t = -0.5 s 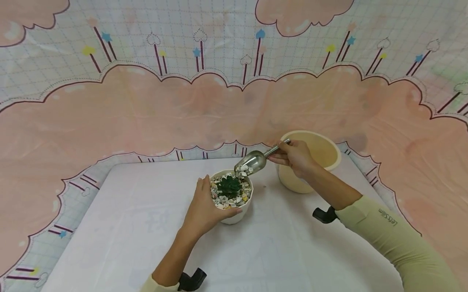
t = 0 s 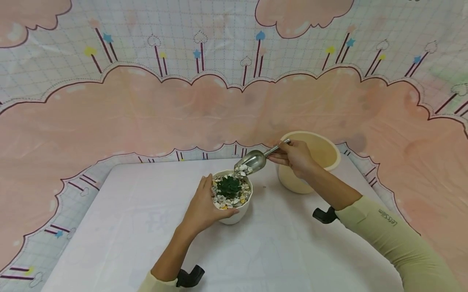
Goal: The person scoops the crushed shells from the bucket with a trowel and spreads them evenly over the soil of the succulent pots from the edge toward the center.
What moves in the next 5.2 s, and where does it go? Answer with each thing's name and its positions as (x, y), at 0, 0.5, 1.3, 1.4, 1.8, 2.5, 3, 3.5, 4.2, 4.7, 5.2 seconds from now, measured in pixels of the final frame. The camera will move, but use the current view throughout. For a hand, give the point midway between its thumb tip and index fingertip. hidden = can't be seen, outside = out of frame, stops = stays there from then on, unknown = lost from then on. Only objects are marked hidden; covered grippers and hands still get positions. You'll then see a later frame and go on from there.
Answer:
metal trowel scoop: (258, 159) (261, 160) (260, 158) (260, 158) (258, 158) (253, 158) (245, 159) (241, 159) (253, 155) (309, 130) (305, 156)
right hand: (270, 144) (274, 145) (272, 143) (273, 143) (271, 143) (266, 143) (258, 143) (250, 146) (263, 142) (310, 116) (300, 142)

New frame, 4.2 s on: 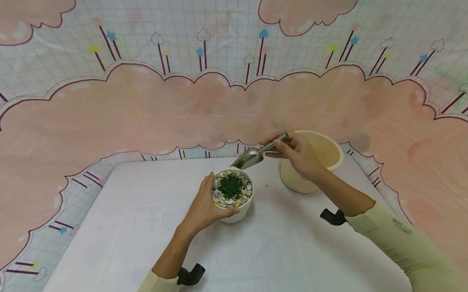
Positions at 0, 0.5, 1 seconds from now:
metal trowel scoop: (255, 154) (312, 130) (308, 156)
right hand: (265, 141) (313, 116) (302, 142)

